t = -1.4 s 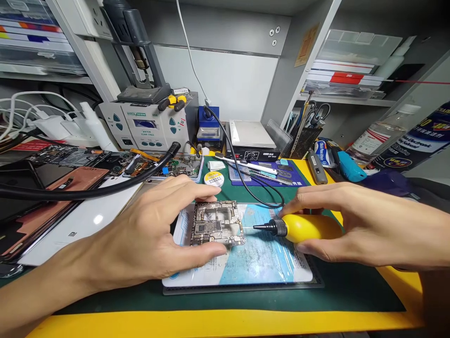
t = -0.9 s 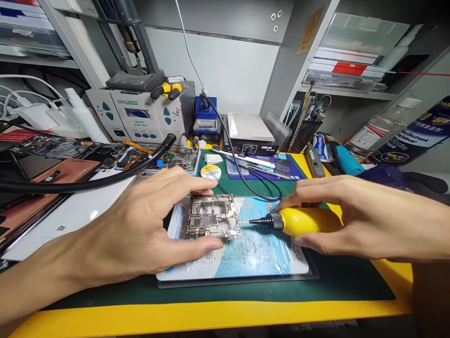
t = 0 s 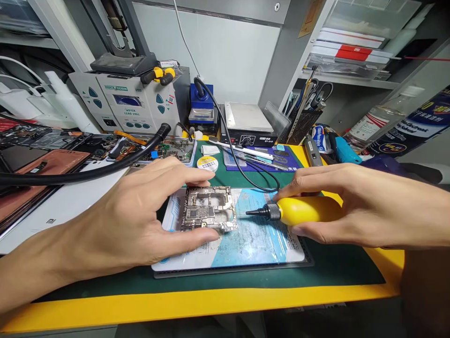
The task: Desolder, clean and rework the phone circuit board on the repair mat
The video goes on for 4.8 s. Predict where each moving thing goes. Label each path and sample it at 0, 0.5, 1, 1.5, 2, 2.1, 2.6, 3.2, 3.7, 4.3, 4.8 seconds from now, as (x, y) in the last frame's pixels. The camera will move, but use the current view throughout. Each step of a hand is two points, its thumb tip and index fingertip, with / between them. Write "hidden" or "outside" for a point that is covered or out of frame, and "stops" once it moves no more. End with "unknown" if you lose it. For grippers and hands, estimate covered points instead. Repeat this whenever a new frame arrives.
yellow squeeze bottle with black nozzle: (301, 210) (301, 210) (302, 209) (302, 207) (336, 122) (336, 124) (307, 140) (310, 139) (307, 141) stops
white toothbrush with grey handle: (243, 149) (243, 149) (243, 149) (243, 149) (243, 149) (243, 149) (243, 149) (243, 149) (241, 151) (248, 138) (322, 132)
phone circuit board: (209, 209) (209, 209) (209, 209) (208, 209) (207, 212) (210, 214) (214, 223) (216, 221) (214, 221) stops
left hand: (211, 228)/(213, 180) (212, 225)/(213, 179) (214, 228)/(216, 180) (214, 229)/(214, 182) (205, 228)/(210, 183) (204, 228)/(212, 187) (211, 234)/(218, 197) (217, 239)/(219, 197) (216, 236)/(222, 198) (213, 234)/(222, 199) (204, 233)/(223, 199)
right hand: (295, 224)/(277, 207) (294, 226)/(276, 206) (295, 224)/(278, 204) (291, 223)/(277, 204) (314, 124)/(319, 120) (319, 118)/(325, 119) (300, 135)/(306, 135) (300, 137)/(309, 137) (263, 144)/(261, 142) (266, 146)/(267, 149) (345, 106)/(343, 116)

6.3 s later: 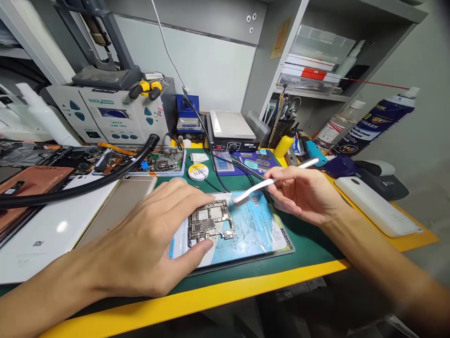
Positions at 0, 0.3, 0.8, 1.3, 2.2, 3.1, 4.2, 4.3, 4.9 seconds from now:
white toothbrush with grey handle: (276, 179) (269, 187) (264, 190) (262, 193) (264, 193) (264, 192) (267, 191) stops
right hand: (270, 175)/(267, 179) (272, 189)/(270, 190) (272, 195)/(269, 194) (271, 195)/(269, 193) (272, 195)/(274, 195) (271, 194)/(273, 194) (271, 197)/(271, 195) stops

